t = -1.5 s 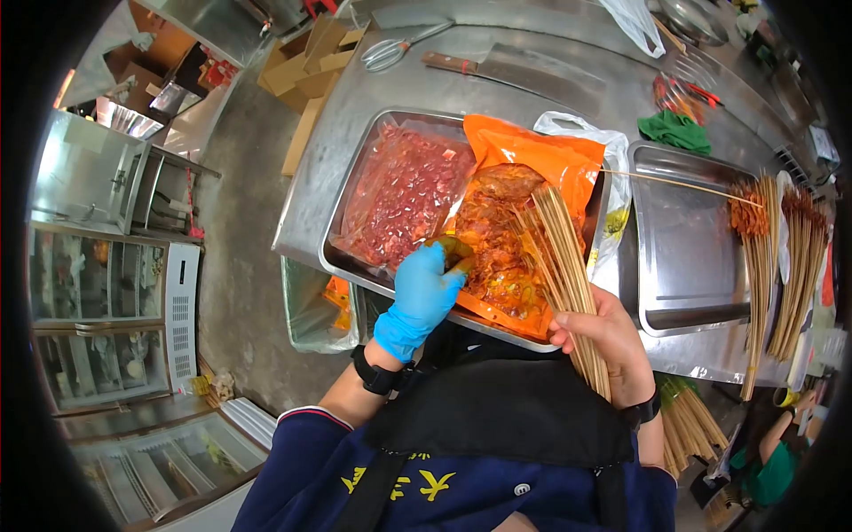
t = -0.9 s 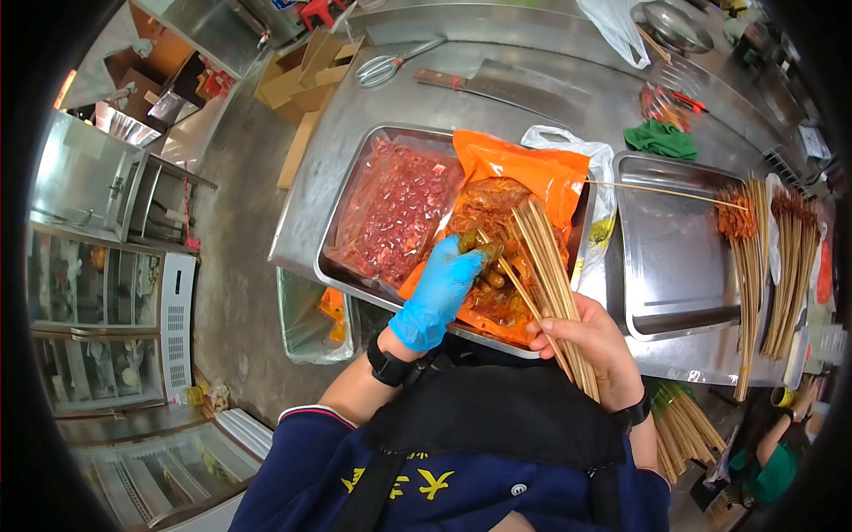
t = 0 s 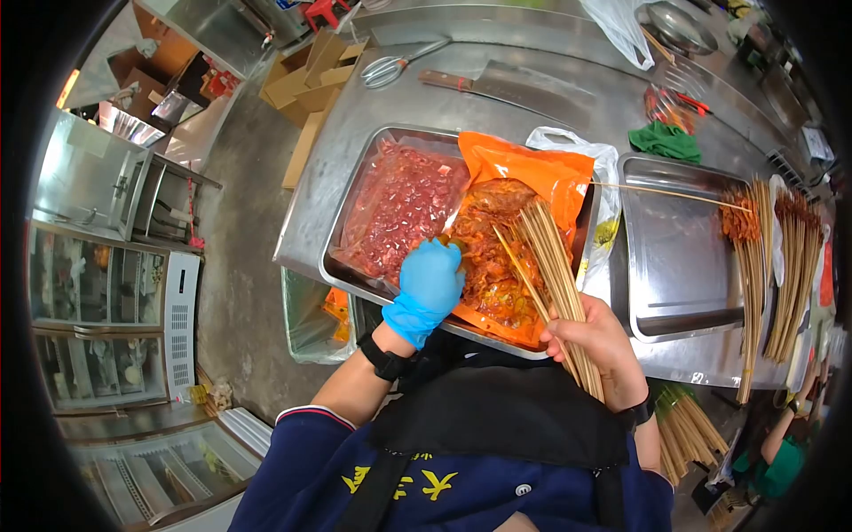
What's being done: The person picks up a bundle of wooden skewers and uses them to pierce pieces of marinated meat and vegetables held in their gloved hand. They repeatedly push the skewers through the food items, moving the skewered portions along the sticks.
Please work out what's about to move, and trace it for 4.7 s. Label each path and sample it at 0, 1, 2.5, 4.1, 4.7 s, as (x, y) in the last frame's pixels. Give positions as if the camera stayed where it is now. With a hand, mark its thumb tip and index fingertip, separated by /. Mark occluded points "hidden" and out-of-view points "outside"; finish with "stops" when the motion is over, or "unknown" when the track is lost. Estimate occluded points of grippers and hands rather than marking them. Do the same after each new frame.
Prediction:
piece of marinated meat: (450, 245) (445, 244) (473, 216) (441, 205) (447, 209)
left hand: (458, 270)/(455, 253) (448, 248)/(456, 236) (459, 225)/(467, 203) (436, 216)/(440, 197) (431, 203)/(444, 187)

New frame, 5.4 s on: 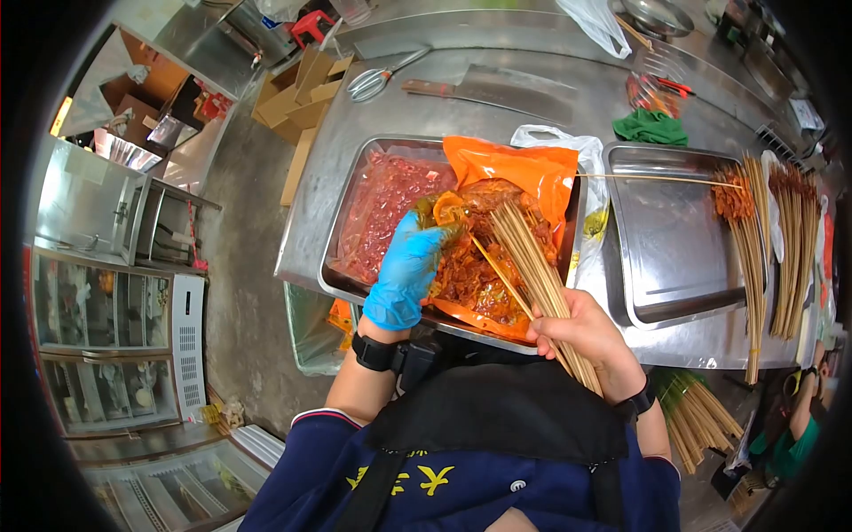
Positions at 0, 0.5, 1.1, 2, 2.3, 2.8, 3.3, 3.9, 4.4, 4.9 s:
single wooden skewer: (520, 299) (522, 297) (522, 303) (521, 298) (531, 317) (528, 314) (528, 313) (534, 319) (538, 325) (549, 336)
piece of marinated meat: (450, 210) (477, 226) (473, 222) (457, 213) (483, 238) (472, 237) (471, 234) (476, 242) (494, 261) (509, 270)
left hand: (453, 226)/(457, 201) (471, 258)/(480, 215) (459, 236)/(471, 218) (445, 225)/(454, 206) (467, 249)/(466, 222) (446, 228)/(453, 211) (453, 228)/(459, 214) (450, 229)/(469, 218) (482, 265)/(495, 244) (491, 259)/(499, 237)

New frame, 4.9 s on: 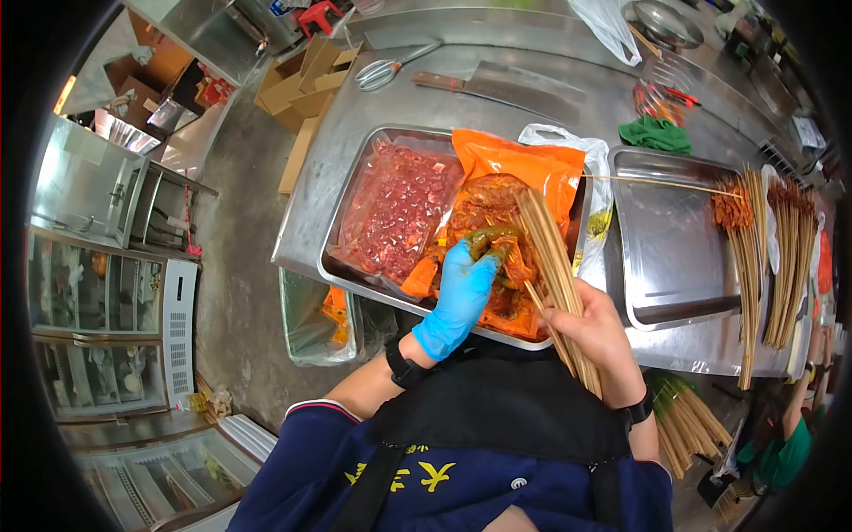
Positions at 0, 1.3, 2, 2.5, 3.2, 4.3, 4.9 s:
single wooden skewer: (552, 331) (533, 318) (531, 293) (530, 292) (531, 292) (534, 298) (537, 304)
piece of marinated meat: (515, 263) (486, 258) hidden hidden hidden hidden hidden
left hand: (499, 252)/(507, 230) (484, 261)/(493, 252) (479, 277)/(464, 265) (447, 247)/(455, 237) (465, 254)/(477, 238) (448, 244)/(455, 231) (454, 218)/(463, 208)
right hand: (550, 314)/(548, 298) (535, 313)/(531, 306) (547, 308)/(543, 301) stops

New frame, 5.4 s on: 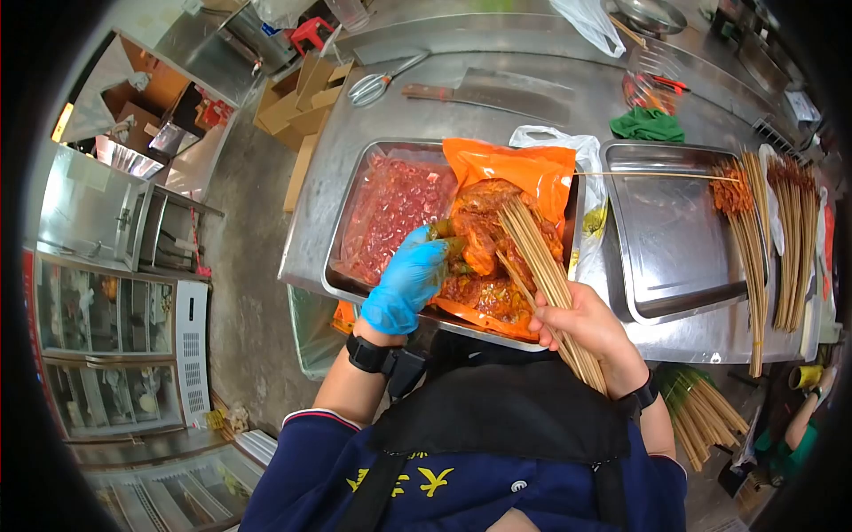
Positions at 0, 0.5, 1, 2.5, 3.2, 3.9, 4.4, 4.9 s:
piece of marinated meat: (477, 245) (463, 231) (472, 230) (472, 221) (483, 244) (493, 244) (490, 241) (519, 272)
left hand: (458, 239)/(470, 223) (464, 236)/(470, 225) (468, 234)/(479, 218) (463, 233)/(470, 214) (456, 224)/(467, 209) (467, 234)/(485, 221) (467, 239)/(475, 216) (501, 276)/(514, 253)

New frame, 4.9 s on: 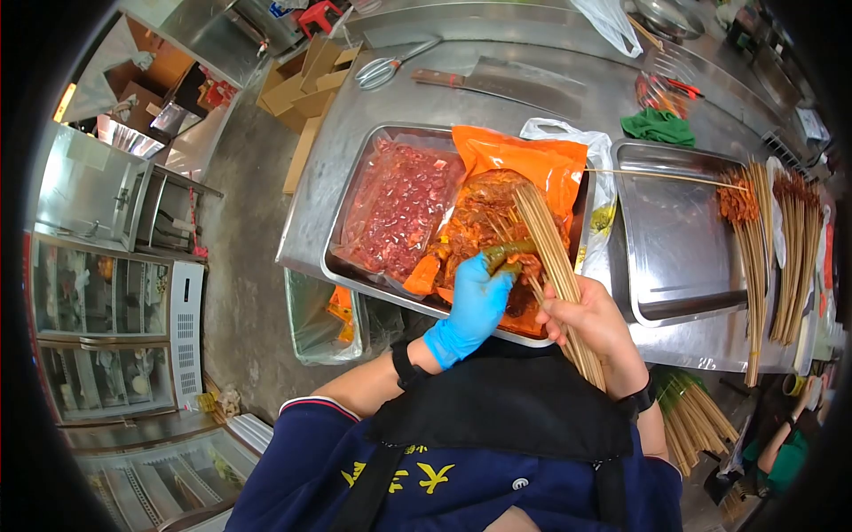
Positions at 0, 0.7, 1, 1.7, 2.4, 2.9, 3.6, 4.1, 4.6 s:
left hand: (508, 269)/(522, 246) (496, 252)/(483, 211) (521, 267)/(520, 235) (526, 243)/(529, 230) (494, 244)/(509, 237) (487, 243)/(502, 237) (423, 225)/(430, 214) (459, 247)/(443, 240) (421, 218)/(440, 207)

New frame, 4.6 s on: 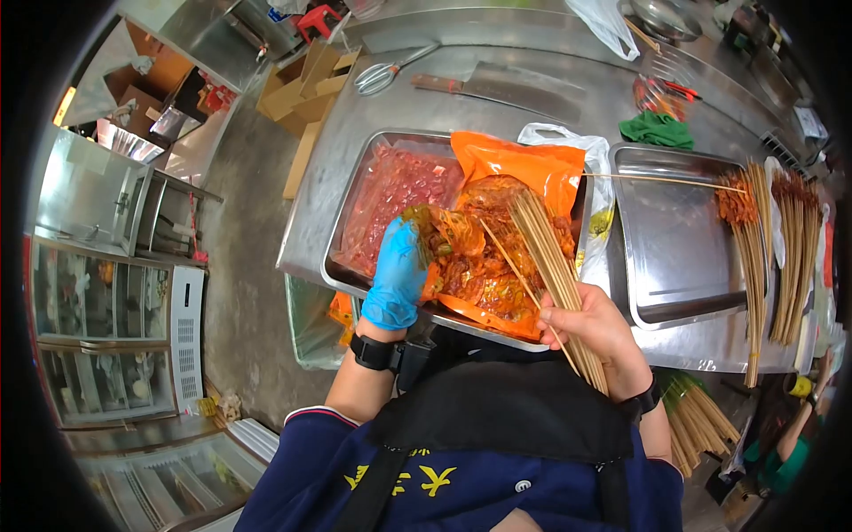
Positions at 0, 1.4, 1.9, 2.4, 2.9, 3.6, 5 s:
piece of marinated meat: (455, 231) (470, 224) (465, 236) (462, 210) (455, 205) (443, 201) (449, 206)
left hand: (420, 225)/(439, 213) (461, 231)/(471, 210) (454, 235)/(470, 225) (449, 212)/(463, 196) (455, 213)/(457, 199) (445, 211)/(446, 196) (446, 221)/(444, 200)

